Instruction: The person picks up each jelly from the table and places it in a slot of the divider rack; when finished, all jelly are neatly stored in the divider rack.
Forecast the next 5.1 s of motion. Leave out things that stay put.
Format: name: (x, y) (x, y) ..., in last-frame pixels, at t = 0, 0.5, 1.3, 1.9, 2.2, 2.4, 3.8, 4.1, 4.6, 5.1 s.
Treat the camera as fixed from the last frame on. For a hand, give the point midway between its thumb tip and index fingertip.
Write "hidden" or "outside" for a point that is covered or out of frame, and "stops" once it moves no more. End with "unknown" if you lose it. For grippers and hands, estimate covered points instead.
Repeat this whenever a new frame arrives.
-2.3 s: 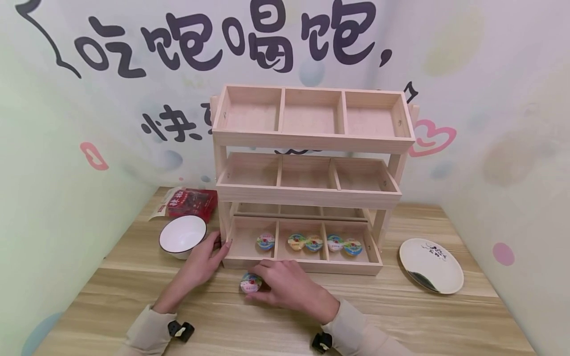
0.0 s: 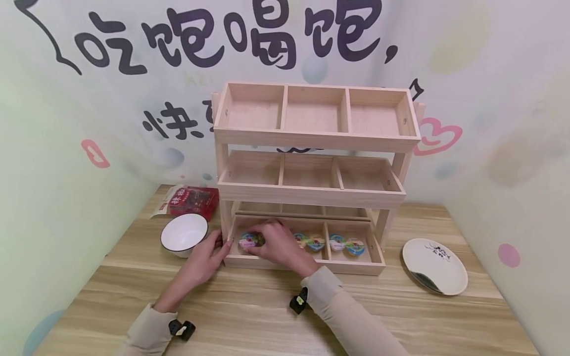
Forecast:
left hand: (227, 237) (228, 236) (228, 237) (229, 237) (228, 236) (228, 237) (209, 213) (215, 217) stops
right hand: (245, 241) (246, 241) (246, 238) (247, 239) (247, 239) (247, 239) (412, 220) (409, 220) stops

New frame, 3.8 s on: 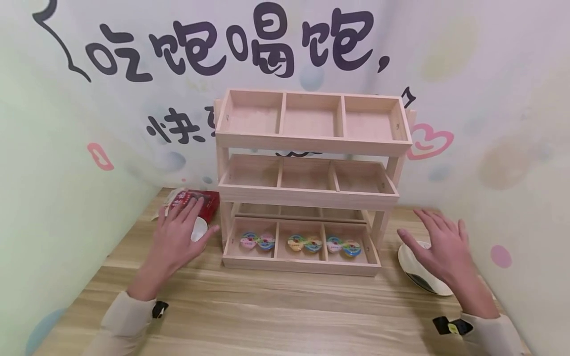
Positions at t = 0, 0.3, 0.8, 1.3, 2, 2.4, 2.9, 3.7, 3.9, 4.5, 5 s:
pink jelly cup: (265, 241) (265, 241) (265, 241) (265, 241) (265, 241) (265, 241) (266, 240) (262, 248) (260, 242) (243, 296) (250, 290)
pair of blue jelly cups: (343, 246) (343, 246) (343, 246) (343, 246) (343, 246) (343, 246) (337, 243) (348, 280) (349, 295) (345, 284) (341, 280)
left hand: (209, 214) (215, 219) (218, 220) (218, 221) (211, 225) (251, 238) (266, 238) (259, 245) (257, 241) (244, 286) (251, 280)
right hand: (406, 222) (403, 222) (402, 223) (401, 223) (409, 228) (350, 244) (336, 242) (353, 280) (352, 291) (345, 279) (345, 276)

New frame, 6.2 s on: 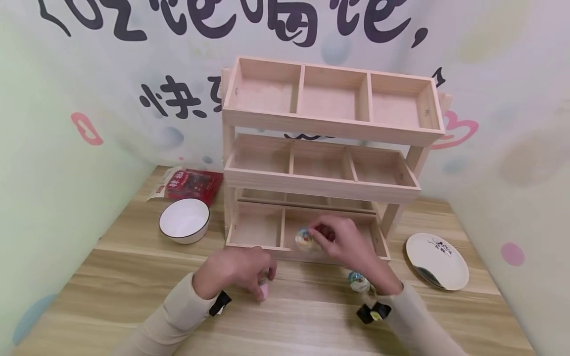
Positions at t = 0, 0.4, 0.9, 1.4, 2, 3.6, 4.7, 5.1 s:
pink jelly cup: (263, 289) (266, 287) hidden hidden (267, 270) stops
pair of orange jelly cups: (307, 239) (310, 283) (306, 278) (304, 279) (310, 279) (312, 274) stops
white bowl with dark rim: (184, 221) (184, 221) (184, 221) (184, 221) (184, 221) (217, 313) outside outside
white plate with floral pattern: (436, 261) (436, 261) (436, 261) (436, 261) (436, 261) (447, 274) (334, 323) (322, 318)
left hand: (263, 290) (260, 286) (265, 279) (269, 274) (256, 271) (222, 352) (310, 338) (294, 318)
right hand: (306, 238) (305, 274) (302, 268) (296, 267) (304, 283) (479, 282) (372, 309) (366, 314)

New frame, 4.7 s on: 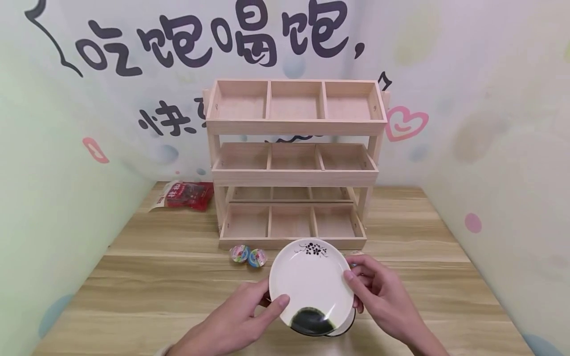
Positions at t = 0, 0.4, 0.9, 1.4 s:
white bowl with dark rim: (340, 324) (340, 324) (337, 307) (413, 281)
white plate with floral pattern: (311, 287) (302, 284) (187, 250) (179, 232)
left hand: (289, 297) (276, 284) (166, 244) (161, 235)
right hand: (342, 272) (337, 276) (347, 305) (417, 277)

